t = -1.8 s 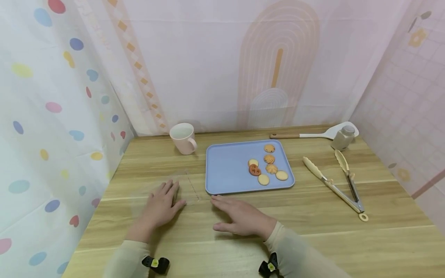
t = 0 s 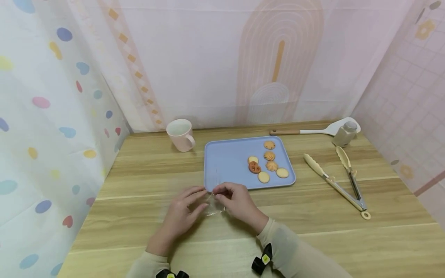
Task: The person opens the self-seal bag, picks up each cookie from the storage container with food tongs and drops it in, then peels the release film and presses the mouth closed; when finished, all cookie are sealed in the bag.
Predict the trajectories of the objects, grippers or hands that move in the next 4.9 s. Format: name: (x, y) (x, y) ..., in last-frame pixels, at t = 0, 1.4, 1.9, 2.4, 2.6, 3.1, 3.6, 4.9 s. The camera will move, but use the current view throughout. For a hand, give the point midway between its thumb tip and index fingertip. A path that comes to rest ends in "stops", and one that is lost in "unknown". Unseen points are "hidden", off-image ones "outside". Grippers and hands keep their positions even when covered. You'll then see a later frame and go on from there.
clear self-seal plastic bag: (195, 201) (200, 197) (200, 199) (206, 198) (214, 192) (209, 179) (219, 192) (217, 190)
left hand: (198, 197) (194, 186) (199, 172) (205, 177) (198, 178) (196, 169) (207, 189) (216, 187)
right hand: (204, 193) (215, 176) (214, 176) (218, 172) (225, 164) (236, 157) (225, 167) (219, 186)

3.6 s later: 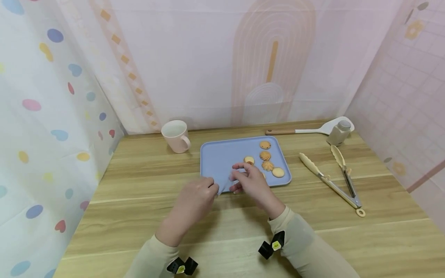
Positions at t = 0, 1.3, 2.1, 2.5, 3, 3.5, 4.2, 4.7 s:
clear self-seal plastic bag: (216, 193) (213, 191) (211, 190) (212, 194) (210, 194) (206, 193) stops
left hand: (203, 190) (212, 188) (209, 181) (208, 187) (206, 190) (205, 190) (195, 184) (195, 183)
right hand: (221, 168) (215, 186) (213, 184) (217, 186) (213, 190) (214, 187) stops

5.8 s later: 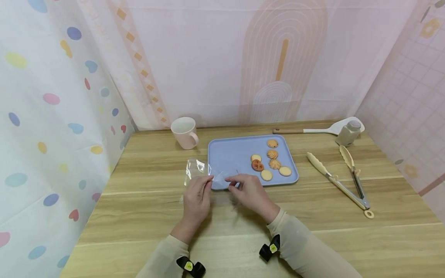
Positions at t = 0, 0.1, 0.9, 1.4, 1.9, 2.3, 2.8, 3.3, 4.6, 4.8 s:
clear self-seal plastic bag: (210, 184) (211, 184) (212, 186) (212, 189) (211, 189) (210, 190) (212, 194) (208, 195) stops
left hand: (202, 179) (202, 179) (203, 181) (203, 181) (199, 180) (198, 181) (204, 186) (198, 189) stops
right hand: (218, 183) (217, 183) (214, 184) (215, 185) (217, 181) (221, 184) (285, 177) (343, 178) (343, 183) (344, 181)

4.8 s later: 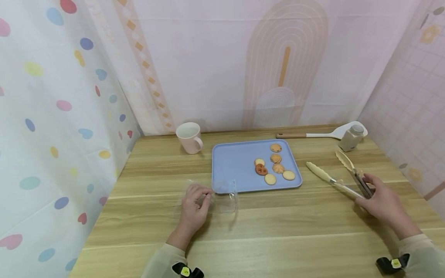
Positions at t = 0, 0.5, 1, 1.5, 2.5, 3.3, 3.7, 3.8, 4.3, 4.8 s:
steel tongs with cream tips: (346, 182) (345, 181) (330, 173) (293, 181) (284, 180) (283, 190) (270, 204) (266, 207) (245, 204) (244, 206)
reddish-brown cookie: (261, 170) (261, 170) (261, 170) (261, 170) (259, 168) (251, 175) (235, 192) (233, 196) (220, 200) hidden
right hand: (348, 185) (342, 183) (325, 176) (292, 184) (283, 184) (284, 195) (273, 207) (269, 208) (247, 207) (246, 208)

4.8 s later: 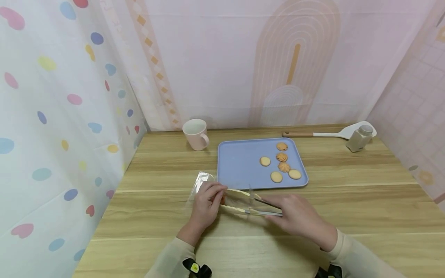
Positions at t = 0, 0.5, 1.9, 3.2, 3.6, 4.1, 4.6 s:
steel tongs with cream tips: (250, 204) (244, 204) (273, 205) (293, 180) stops
pale round cookie: (277, 177) (277, 177) (277, 177) (268, 173) stops
right hand: (252, 206) (246, 206) (274, 207) (293, 185) (293, 185) (292, 184) (289, 185)

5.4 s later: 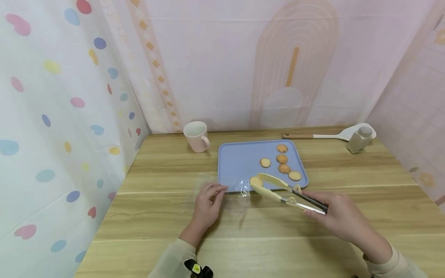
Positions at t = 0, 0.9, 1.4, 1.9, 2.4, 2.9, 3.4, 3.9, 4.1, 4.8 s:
steel tongs with cream tips: (289, 195) (248, 202) (244, 202) (242, 206) (236, 205) (236, 205) (233, 203) (227, 202) (227, 203) (235, 204)
pale round cookie: (256, 182) hidden hidden hidden hidden hidden hidden (199, 193) stops
right hand: (291, 201) (249, 205) (244, 206) (245, 209) (239, 207) (238, 207) (235, 206) (229, 204) (229, 205) (238, 208)

